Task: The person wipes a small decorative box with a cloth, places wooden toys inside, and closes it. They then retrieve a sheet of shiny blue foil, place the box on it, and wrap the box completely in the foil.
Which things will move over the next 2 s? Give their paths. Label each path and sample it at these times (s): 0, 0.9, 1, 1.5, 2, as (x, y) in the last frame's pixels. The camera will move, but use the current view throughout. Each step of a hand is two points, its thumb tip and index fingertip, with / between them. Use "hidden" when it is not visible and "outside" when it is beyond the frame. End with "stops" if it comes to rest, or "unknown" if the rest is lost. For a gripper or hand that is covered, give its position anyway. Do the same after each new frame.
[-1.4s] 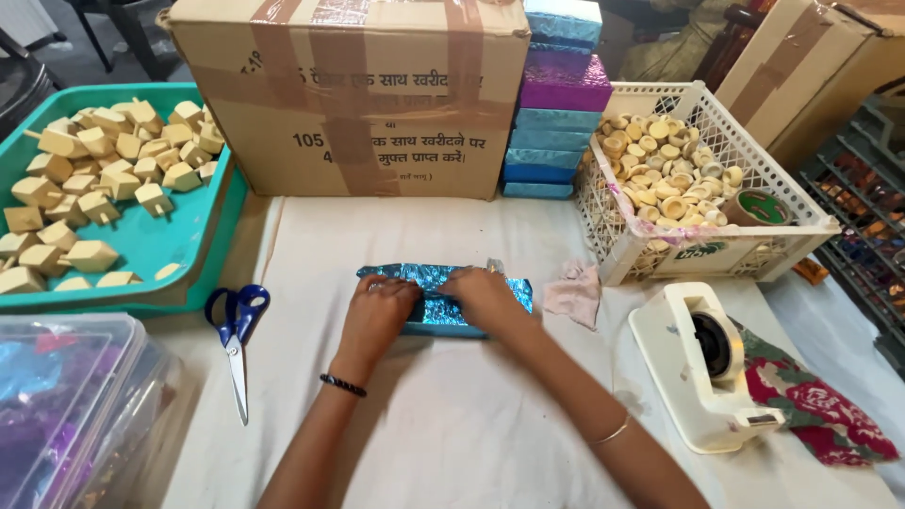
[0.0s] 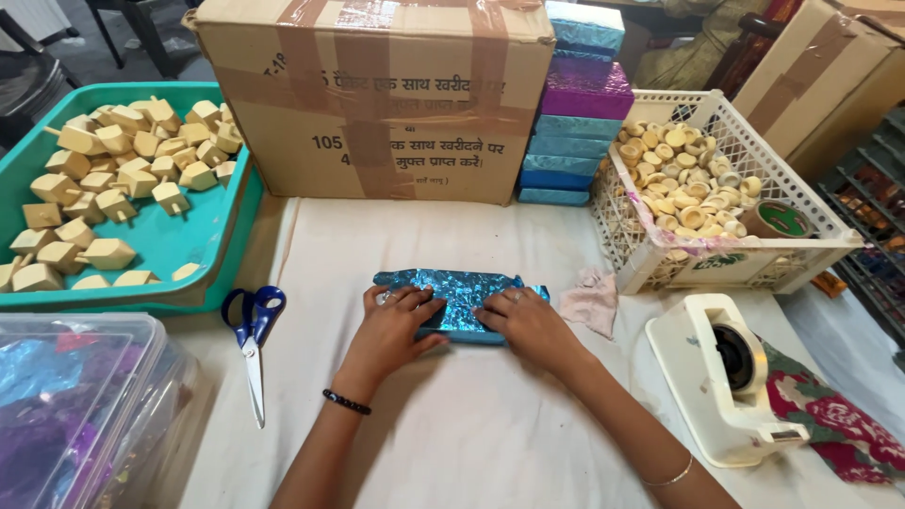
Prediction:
right hand: (504, 325)/(478, 313) (795, 436)/(793, 416) (786, 431)/(773, 423) (787, 426)/(772, 423) (774, 420)/(784, 415)

